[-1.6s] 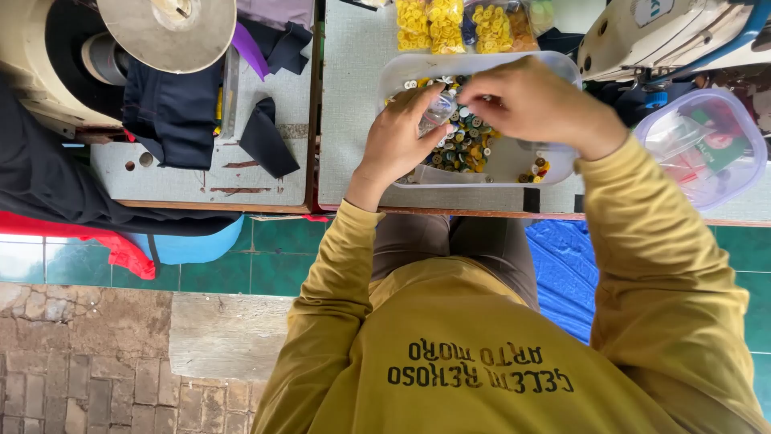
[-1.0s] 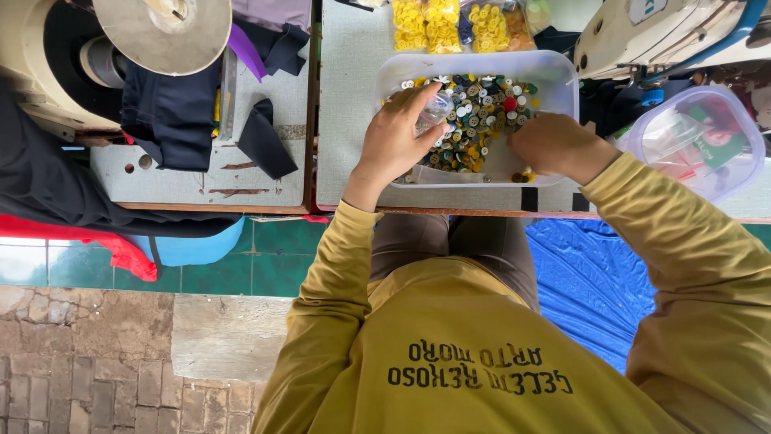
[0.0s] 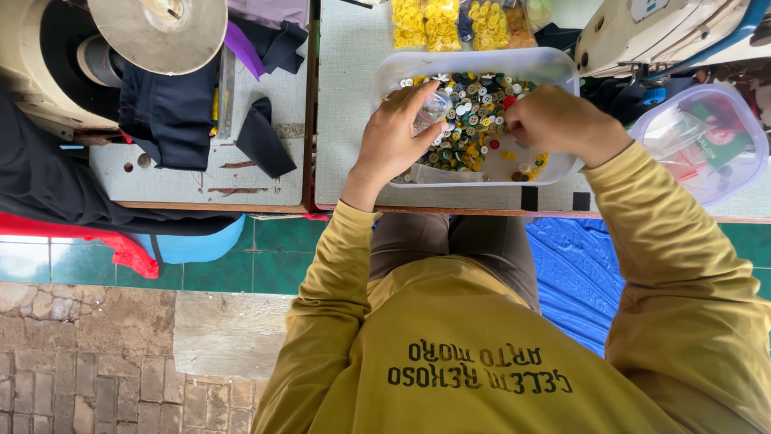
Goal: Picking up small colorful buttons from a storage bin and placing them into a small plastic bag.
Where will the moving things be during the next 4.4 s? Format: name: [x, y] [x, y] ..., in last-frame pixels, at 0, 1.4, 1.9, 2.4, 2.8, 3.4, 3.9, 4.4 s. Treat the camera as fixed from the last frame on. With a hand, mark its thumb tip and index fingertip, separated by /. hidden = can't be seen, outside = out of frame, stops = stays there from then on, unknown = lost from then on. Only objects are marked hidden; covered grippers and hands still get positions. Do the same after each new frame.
flat empty clear plastic bag: [445, 175] [445, 175] [445, 175] [429, 169] [462, 162] [526, 157] [490, 159] [490, 159]
right hand: [515, 132]/[524, 144] [506, 178]/[526, 148] [471, 180]/[465, 165] [445, 155]/[445, 137] [489, 145]/[486, 155] [516, 117]/[489, 131] [478, 157]/[489, 167] [447, 130]/[443, 120]

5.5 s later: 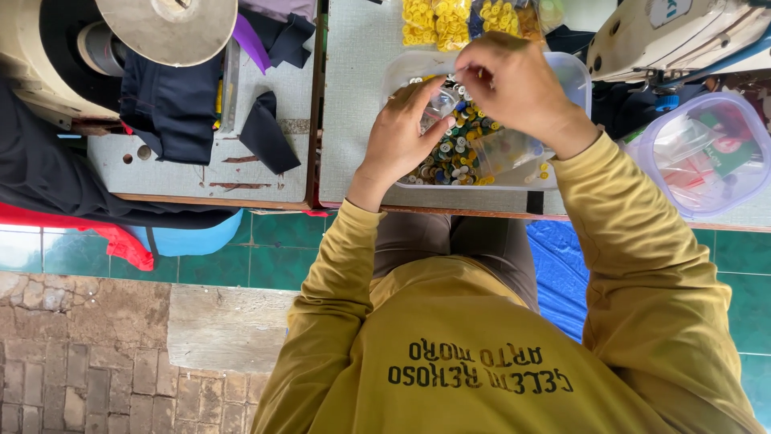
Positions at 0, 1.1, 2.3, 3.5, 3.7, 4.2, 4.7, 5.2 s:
right hand: [463, 65]/[460, 73] [476, 102]/[478, 103] [446, 99]/[445, 112] [478, 116]/[484, 123] [467, 115]/[452, 121] [471, 115]/[472, 117] [453, 91]/[456, 91] [457, 88]/[447, 90]

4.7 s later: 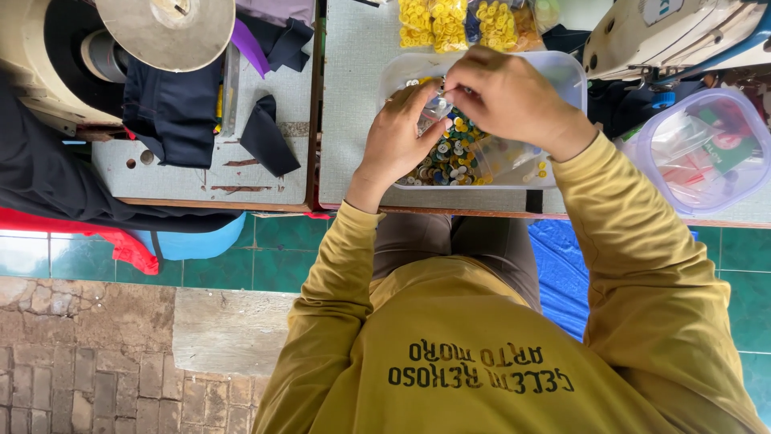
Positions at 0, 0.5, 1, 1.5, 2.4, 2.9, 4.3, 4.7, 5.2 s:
right hand: [449, 92]/[451, 92] [452, 89]/[443, 92] [474, 106]/[459, 110] [481, 110]/[489, 118] [470, 116]/[470, 120] [468, 116]/[472, 119] [463, 110]/[460, 108] [458, 101]/[463, 101] [478, 104]/[473, 114]

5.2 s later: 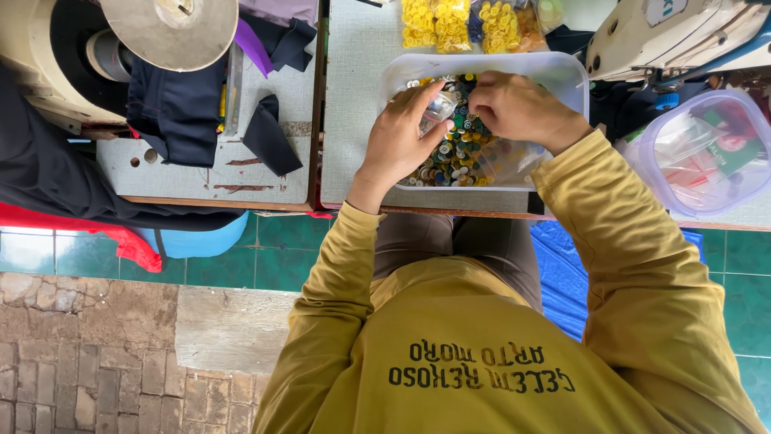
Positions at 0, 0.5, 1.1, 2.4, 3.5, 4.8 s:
right hand: [480, 104]/[475, 115] [476, 99]/[472, 104] [444, 112]/[422, 118] [457, 93]/[464, 94] [440, 95]/[434, 95] [472, 115]/[466, 118]

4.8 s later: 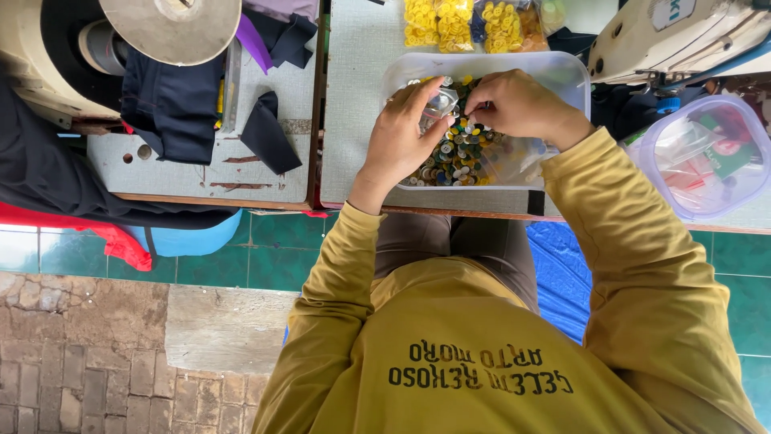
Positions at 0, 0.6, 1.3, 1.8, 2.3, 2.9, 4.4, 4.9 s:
right hand: [473, 115]/[467, 118] [452, 93]/[446, 87] [468, 112]/[469, 111] [474, 109]/[469, 116] [473, 87]/[468, 83] [477, 101]/[469, 108] [488, 99]/[466, 92] [471, 105]/[463, 105]

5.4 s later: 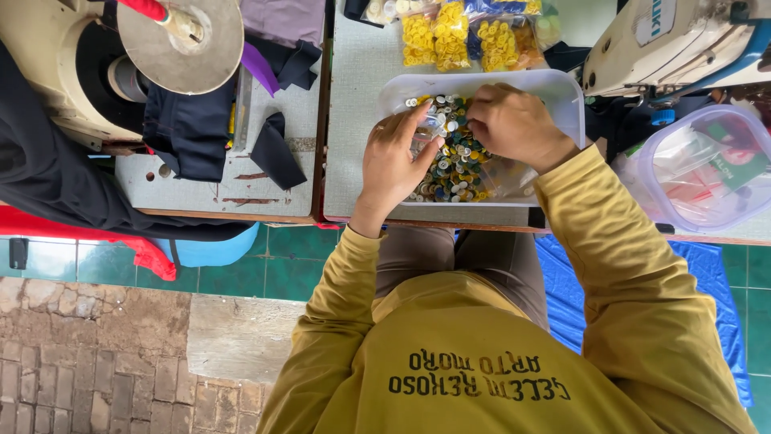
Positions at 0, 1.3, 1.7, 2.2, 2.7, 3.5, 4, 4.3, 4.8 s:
right hand: [471, 118]/[472, 123] [459, 130]/[459, 123] [473, 124]/[469, 127] [472, 119]/[469, 124] [449, 110]/[444, 108] [469, 125]/[469, 126] [439, 117]/[437, 115] [472, 126]/[465, 125] [445, 188]/[425, 173]

